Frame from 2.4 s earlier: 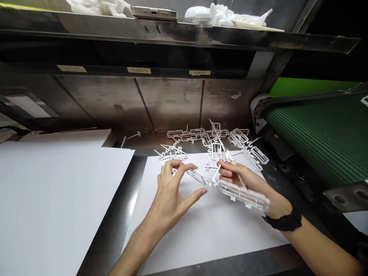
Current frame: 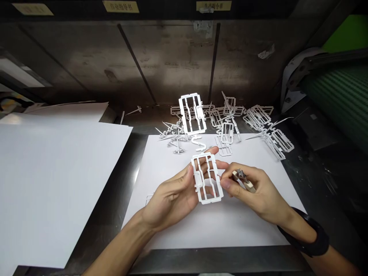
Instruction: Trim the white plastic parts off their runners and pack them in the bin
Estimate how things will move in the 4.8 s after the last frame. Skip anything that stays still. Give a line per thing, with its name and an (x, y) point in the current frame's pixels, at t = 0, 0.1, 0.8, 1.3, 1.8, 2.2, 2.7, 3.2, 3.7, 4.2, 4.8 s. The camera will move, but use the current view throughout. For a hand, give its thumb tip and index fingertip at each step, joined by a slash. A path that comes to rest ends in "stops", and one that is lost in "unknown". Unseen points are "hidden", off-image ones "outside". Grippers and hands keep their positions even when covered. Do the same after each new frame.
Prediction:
cream-handled flush cutters: (243, 180) (245, 179) (276, 148) (287, 152) (286, 156) (286, 154) (280, 151) (300, 149) (286, 155) (268, 164) (272, 160)
white plastic frame: (207, 178) (208, 180) (222, 212) (228, 220) (232, 220) (233, 214) (218, 192) (193, 174) (188, 175) (194, 188) (206, 205)
white plastic frame: (193, 113) (194, 115) (237, 141) (242, 149) (239, 155) (242, 150) (243, 146) (191, 115) (191, 112) (206, 121) (237, 147)
white S-shaped plastic runner: (198, 143) (200, 144) (229, 172) (234, 183) (234, 188) (235, 182) (228, 171) (191, 142) (190, 144) (200, 152) (220, 175)
left hand: (197, 162)/(219, 152) (197, 163)/(219, 153) (216, 190)/(245, 191) (221, 207)/(247, 203) (223, 215)/(248, 207) (227, 201)/(252, 203) (238, 205)/(226, 187) (181, 149)/(208, 154) (179, 147)/(208, 156) (185, 154)/(217, 171) (207, 171)/(227, 205)
right hand: (221, 182)/(227, 193) (222, 180)/(228, 191) (254, 148)/(249, 157) (258, 149)/(257, 158) (259, 150)/(257, 160) (262, 148)/(261, 160) (256, 147)/(256, 157) (272, 146)/(268, 159) (259, 155)/(258, 168) (243, 163)/(250, 184) (251, 157)/(247, 171)

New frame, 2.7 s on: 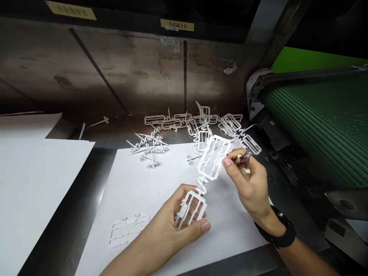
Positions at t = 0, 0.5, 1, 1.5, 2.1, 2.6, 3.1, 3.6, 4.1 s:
cream-handled flush cutters: (244, 162) (259, 158) (248, 166) (236, 175) (238, 171) (239, 171) (230, 172) (209, 198) (206, 203)
white plastic frame: (191, 212) (160, 197) (150, 202) (157, 216) (176, 233) (176, 231) (164, 192) (165, 200) (166, 204)
white plastic frame: (215, 157) (160, 130) (160, 127) (176, 136) (209, 159) (209, 160) (200, 144) (213, 157) (218, 163)
white S-shaped plastic runner: (202, 185) (162, 158) (161, 161) (172, 169) (193, 191) (192, 194) (183, 171) (192, 179) (195, 185)
left hand: (212, 222)/(201, 202) (147, 170)/(180, 169) (145, 167)/(177, 174) (152, 174)/(188, 189) (177, 190)/(202, 224) (179, 191)/(201, 222) (187, 193)/(175, 187) (185, 198)/(182, 208) (186, 198)/(184, 211)
right hand: (224, 159)/(225, 169) (238, 157)/(236, 169) (227, 167)/(227, 180) (214, 176)/(222, 197) (220, 170)/(217, 184) (221, 169)/(217, 184) (207, 177)/(212, 186) (198, 205)/(204, 209) (194, 206)/(212, 217)

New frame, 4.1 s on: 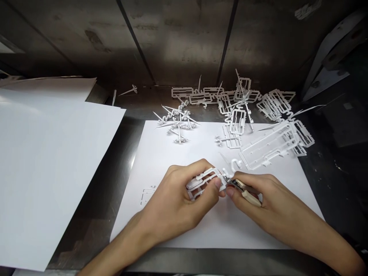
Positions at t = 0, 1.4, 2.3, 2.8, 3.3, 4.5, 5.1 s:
cream-handled flush cutters: (241, 189) (239, 198) (253, 166) (261, 169) (271, 163) (248, 186) (249, 189)
white plastic frame: (205, 182) (203, 190) (170, 186) stops
white plastic frame: (270, 145) (241, 157) (248, 167) (221, 179) (202, 171) (212, 182) (210, 183)
white S-shaped plastic runner: (233, 166) (229, 167) (231, 175) (230, 156) (195, 132) (234, 164) (234, 165)
left hand: (225, 180)/(219, 193) (216, 190)/(214, 200) (221, 220)/(225, 218) (234, 182)/(243, 180) (182, 137)/(230, 151) (235, 182)/(231, 202) (233, 181)/(231, 207)
right hand: (226, 189)/(247, 205) (227, 199)/(246, 222) (249, 169)/(240, 164) (239, 176)/(236, 177) (246, 180)/(249, 190) (236, 186)/(242, 201) (239, 192)/(239, 204)

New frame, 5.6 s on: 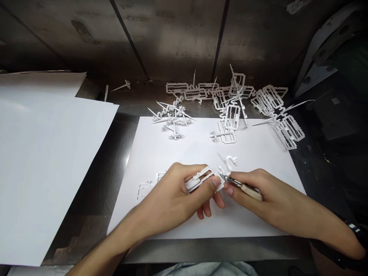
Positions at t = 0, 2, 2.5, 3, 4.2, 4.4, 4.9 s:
cream-handled flush cutters: (241, 186) hidden hidden hidden (255, 156) stops
white S-shaped plastic runner: (228, 163) (169, 134) stops
white plastic frame with runner: hidden hidden hidden hidden (241, 93) (243, 97) (236, 102)

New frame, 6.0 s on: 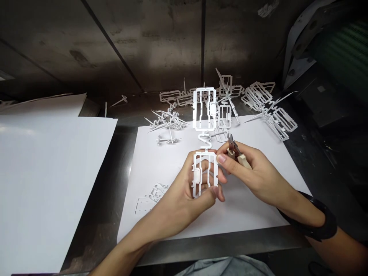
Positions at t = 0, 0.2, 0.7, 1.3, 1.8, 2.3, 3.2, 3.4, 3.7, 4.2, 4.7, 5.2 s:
cream-handled flush cutters: (237, 153) (237, 153) (258, 135) (238, 148) (241, 148) (238, 155) (234, 175) (237, 172) (237, 171) (236, 172) (235, 176) (236, 177)
white plastic frame: (205, 176) (205, 177) (195, 176) (205, 179) (201, 174) (196, 169) (189, 170) (185, 165) (181, 166) (183, 171) (186, 173) (184, 174)
white plastic frame with runner: (205, 110) (206, 109) (244, 139) (205, 107) (209, 106) (208, 108) (233, 125) (226, 115) (227, 114) (227, 118) (239, 128) (236, 131)
left hand: (223, 187)/(219, 161) (220, 194)/(219, 169) (209, 180)/(205, 178) (179, 151)/(203, 158) (191, 155)/(219, 161) (197, 152)/(208, 165) (211, 168)/(206, 184) (207, 160)/(205, 172) (205, 159)/(196, 180) (211, 171)/(204, 183) (211, 170)/(206, 188) (211, 172)/(209, 187)
right hand: (213, 160)/(220, 169) (214, 159)/(221, 167) (242, 138)/(243, 129) (217, 153)/(219, 160) (220, 150)/(218, 155) (222, 157)/(224, 166) (221, 177)/(230, 189) (222, 174)/(238, 185) (221, 171)/(237, 184) (222, 174)/(228, 185) (225, 178)/(230, 189) (223, 181)/(226, 191)

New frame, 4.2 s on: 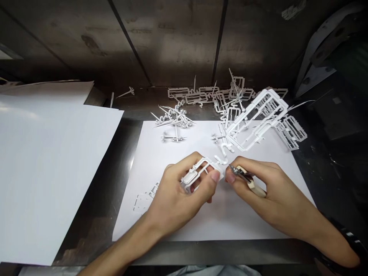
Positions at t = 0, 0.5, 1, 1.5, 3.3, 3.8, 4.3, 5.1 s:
cream-handled flush cutters: (246, 179) (243, 182) (244, 184) (243, 186) hidden hidden outside (244, 166)
white plastic frame with runner: (256, 120) (269, 132) (266, 136) (261, 141) hidden hidden hidden hidden
pair of white plastic frames on runner: hidden hidden hidden hidden hidden hidden outside (189, 135)
left hand: (221, 175)/(212, 187) (221, 174)/(214, 192) (221, 177)/(217, 192) (225, 176)/(220, 191) unknown
right hand: (230, 179)/(237, 191) (232, 183)/(237, 196) (229, 186)/(232, 197) (227, 184)/(241, 204) unknown

